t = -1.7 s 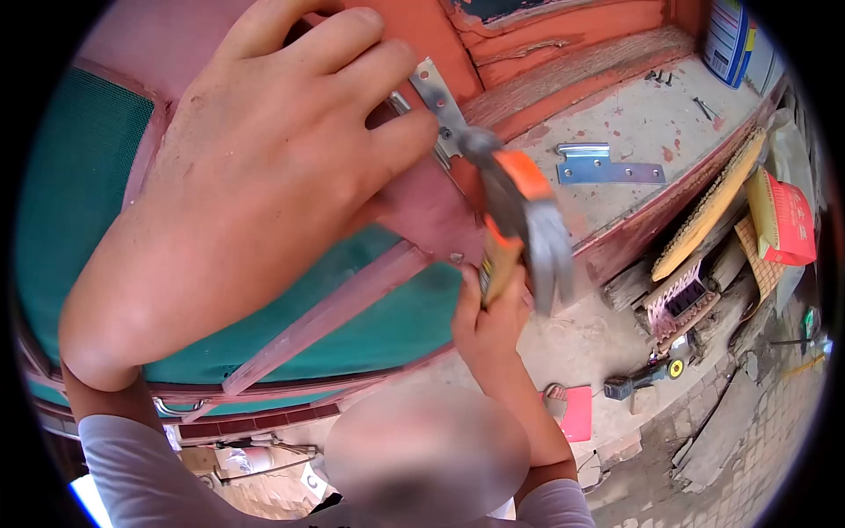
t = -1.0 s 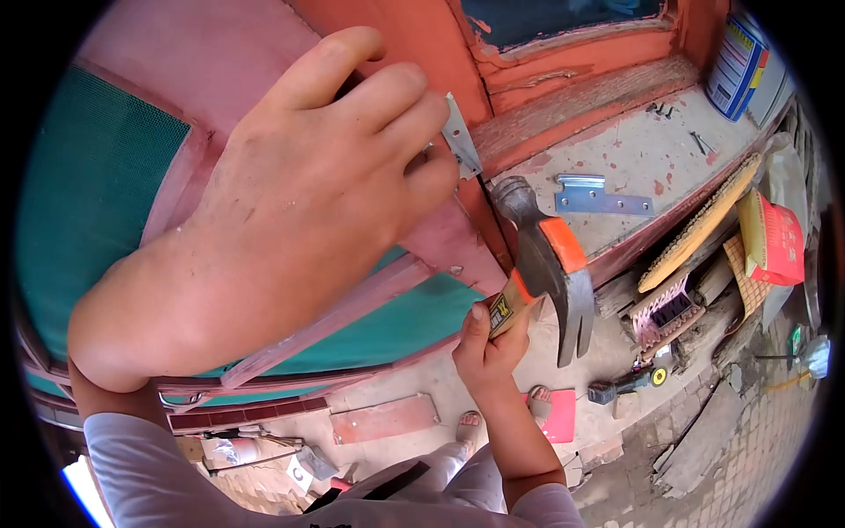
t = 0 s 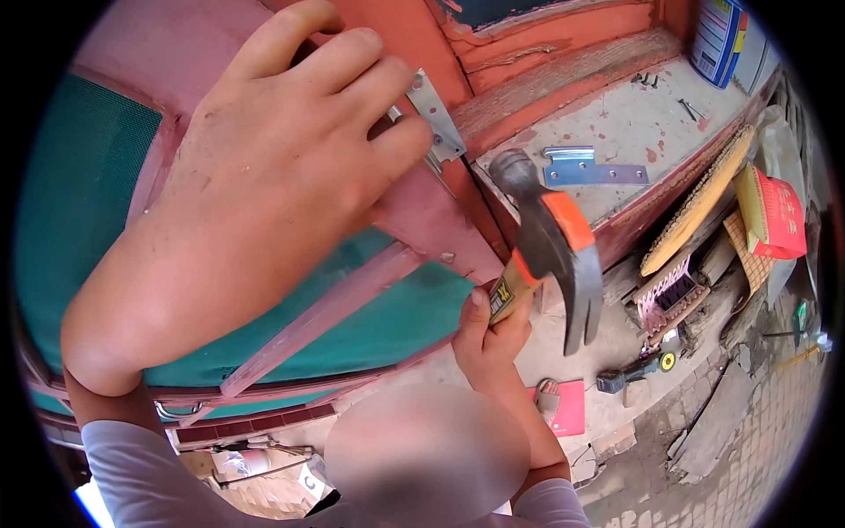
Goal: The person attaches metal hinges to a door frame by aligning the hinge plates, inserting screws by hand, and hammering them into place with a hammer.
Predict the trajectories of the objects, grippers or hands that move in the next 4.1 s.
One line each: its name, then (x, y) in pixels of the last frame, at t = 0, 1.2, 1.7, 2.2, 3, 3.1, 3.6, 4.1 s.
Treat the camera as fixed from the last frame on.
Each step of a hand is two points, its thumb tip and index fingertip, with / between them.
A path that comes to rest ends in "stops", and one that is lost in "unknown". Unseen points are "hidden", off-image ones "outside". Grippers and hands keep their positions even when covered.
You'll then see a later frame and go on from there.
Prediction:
claw hammer with wooden handle: (531, 261) (681, 254) (749, 247) (717, 76) (671, 8) stops
pink wooden door with green screen: (310, 323) (155, 212) (158, 225) (129, 263) (94, 266) (95, 271) (118, 290) (136, 286)
thin steel nail: (696, 110) (696, 110) (696, 110) (682, 96) (658, 75) (655, 72) (477, 69) (430, 90)
left hand: (353, 196)/(406, 130) (362, 169)/(386, 126) (356, 169)/(391, 111) (381, 173)/(401, 113) (385, 128)/(393, 90) (390, 122)/(382, 76) (395, 130)/(367, 86) (396, 140)/(371, 86)
right hand: (462, 280)/(480, 276) (629, 324)/(606, 318) (713, 325)/(717, 308) (708, 162)/(693, 118) (658, 79)/(655, 72) (665, 70)/(661, 66) (492, 68)/(487, 60) (445, 87)/(440, 81)

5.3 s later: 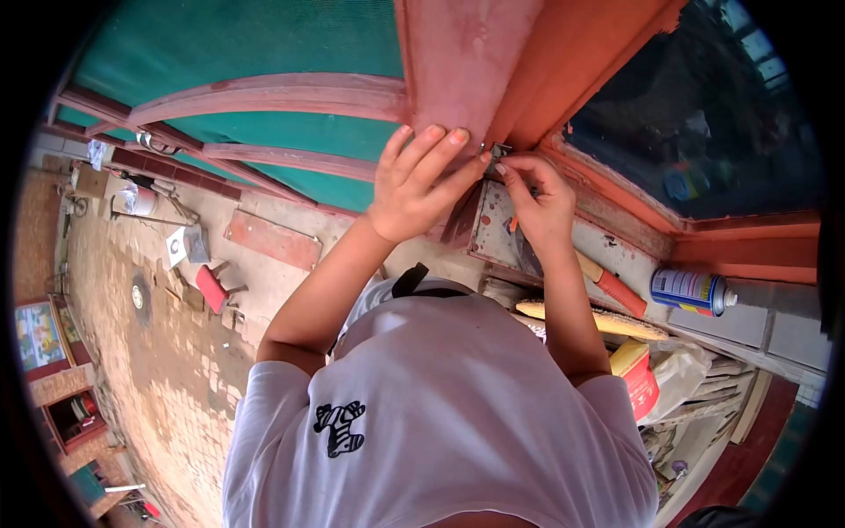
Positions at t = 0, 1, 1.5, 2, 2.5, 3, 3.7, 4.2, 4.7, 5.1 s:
pink wooden door with green screen: (271, 98) (270, 93) (270, 99) (264, 95) (278, 89) (285, 90) (322, 84) (336, 92) stops
left hand: (469, 169)/(485, 160) (464, 176)/(485, 159) (480, 204)/(486, 191) (464, 193)/(474, 179) (475, 189)/(478, 180) (467, 182)/(470, 181) (464, 178)/(475, 174) stops
right hand: (505, 169)/(504, 162) (500, 169)/(501, 165) (499, 166)/(500, 161) (499, 166)/(500, 161) (495, 171)/(497, 166) (488, 170)/(489, 163) (490, 186)/(492, 182) (484, 188)/(486, 180) (489, 182)/(494, 174) (486, 177)/(491, 165)

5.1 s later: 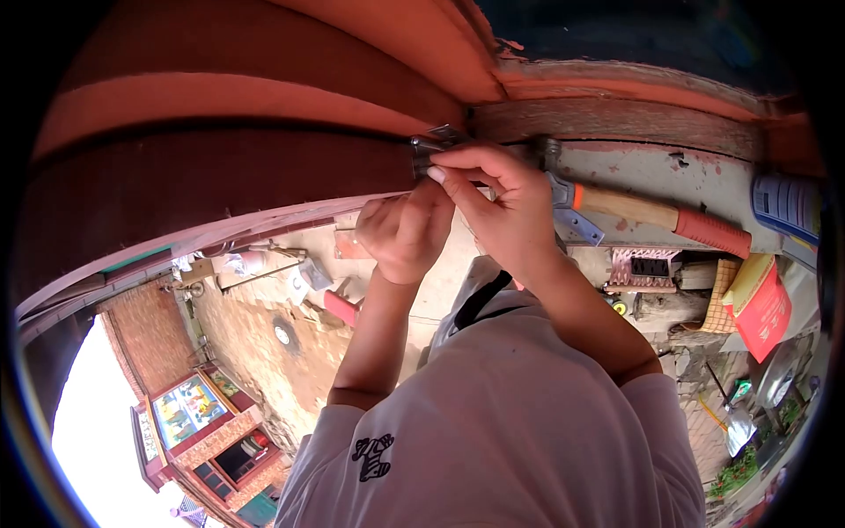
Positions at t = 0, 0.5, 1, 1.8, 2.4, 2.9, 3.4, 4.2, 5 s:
claw hammer with wooden handle: (621, 206) (621, 206) (621, 206) (626, 208) (584, 271) (504, 245) (509, 240) (492, 237) (541, 246)
pink wooden door with green screen: (218, 240) (208, 242) (238, 244) (241, 249) (234, 255) (247, 240) (252, 236) (254, 233) (214, 240)
thin steel nail: (425, 164) (425, 158) (440, 162) (468, 170) (465, 171) hidden hidden hidden (460, 184)
left hand: (434, 184)/(429, 173) (428, 237)/(445, 218) (433, 171)/(429, 173) (431, 170)/(429, 171) (423, 171)/(420, 175) (428, 176)/(426, 171) (436, 176)/(432, 171) (437, 174)/(435, 169) (386, 211)/(413, 199)
right hand: (439, 177)/(436, 160) (436, 175)/(433, 158) (443, 174)/(435, 158) (662, 239)/(669, 206) (582, 315)/(569, 315) (504, 276)/(492, 290) (506, 276)/(494, 288) (495, 277)/(491, 278) (517, 283)/(509, 284)

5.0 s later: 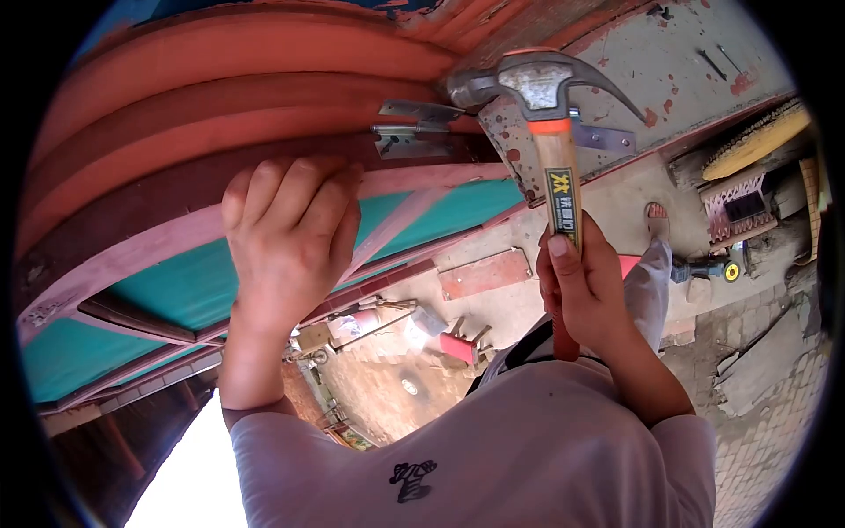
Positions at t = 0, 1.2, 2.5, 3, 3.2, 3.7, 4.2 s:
claw hammer with wooden handle: (560, 185) (482, 203) (482, 199) (500, 197) (507, 206) (492, 205) (506, 212)
pink wooden door with green screen: (224, 261) (225, 275) (227, 278) (226, 276) (227, 277) (227, 288) (238, 271)
right hand: (543, 238)/(542, 247) (484, 257)/(486, 259) (483, 255)/(496, 254) (496, 254)/(496, 258) (501, 256)/(501, 261) (492, 250)/(498, 262) (493, 256)/(490, 263)

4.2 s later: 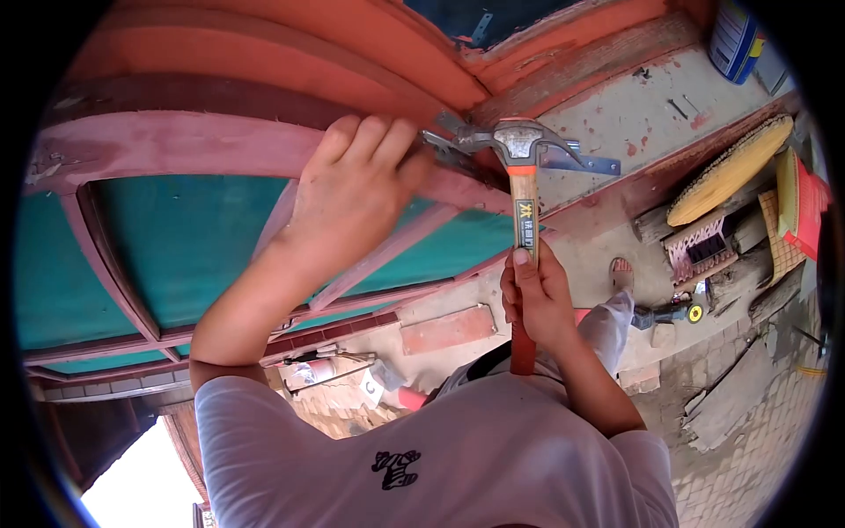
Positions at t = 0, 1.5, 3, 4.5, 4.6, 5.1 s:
claw hammer with wooden handle: (524, 214) (591, 219) (570, 187) (637, 191) (623, 184) (596, 137)
pink wooden door with green screen: (271, 224) (251, 228) (248, 225) (263, 249) (265, 252) (270, 250)
left hand: (401, 177)/(421, 153) (393, 177)/(413, 159) (391, 179)/(404, 160) (397, 179)/(412, 149) (400, 169)/(414, 141) (499, 184)/(484, 158)
right hand: (514, 249)/(505, 261) (575, 249)/(555, 260) (557, 232)/(537, 218) (631, 233)/(632, 256) (623, 231)/(630, 241) (631, 177)/(639, 179)

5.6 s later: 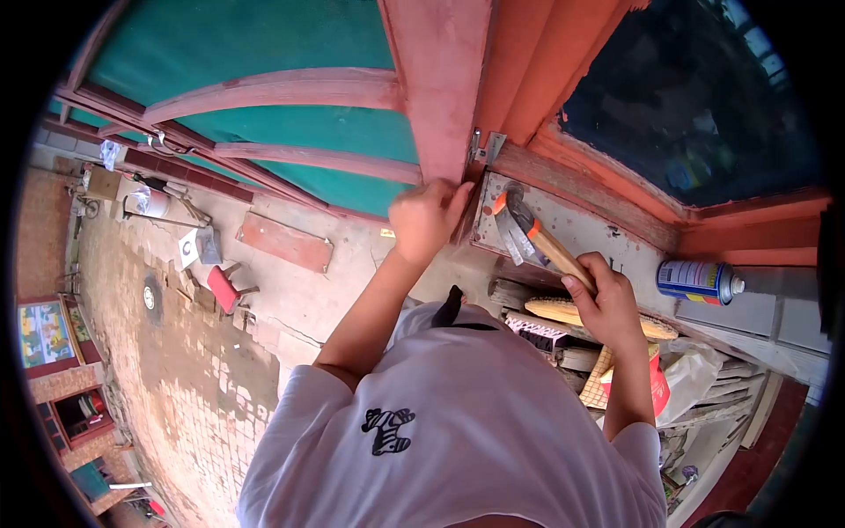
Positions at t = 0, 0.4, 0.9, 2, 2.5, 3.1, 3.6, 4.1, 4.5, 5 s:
claw hammer with wooden handle: (548, 246) (574, 259) (645, 303) (613, 274) (574, 243) stops
pink wooden door with green screen: (277, 92) (279, 87) (271, 89) (271, 89) (271, 89) (271, 89) (272, 80) (273, 74) (266, 85) (251, 99)
small dark screw: hidden hidden hidden (543, 188) (489, 244) (472, 253) (439, 221) (480, 175) stops
left hand: (467, 187)/(450, 192) (467, 180)/(451, 197) (589, 270)/(595, 265) (534, 195)/(534, 187) (475, 250)/(478, 246) (453, 251)/(466, 246) (446, 185)/(470, 171) (442, 181)/(472, 173) (445, 189)/(474, 180) (448, 193)/(452, 189)
right hand: (565, 280)/(578, 267) (584, 288)/(599, 280) (637, 326)/(626, 328) (618, 301)/(628, 294) (587, 260)/(600, 240) (480, 260)/(485, 248) (436, 231)/(449, 222) (482, 188)/(486, 181) stops

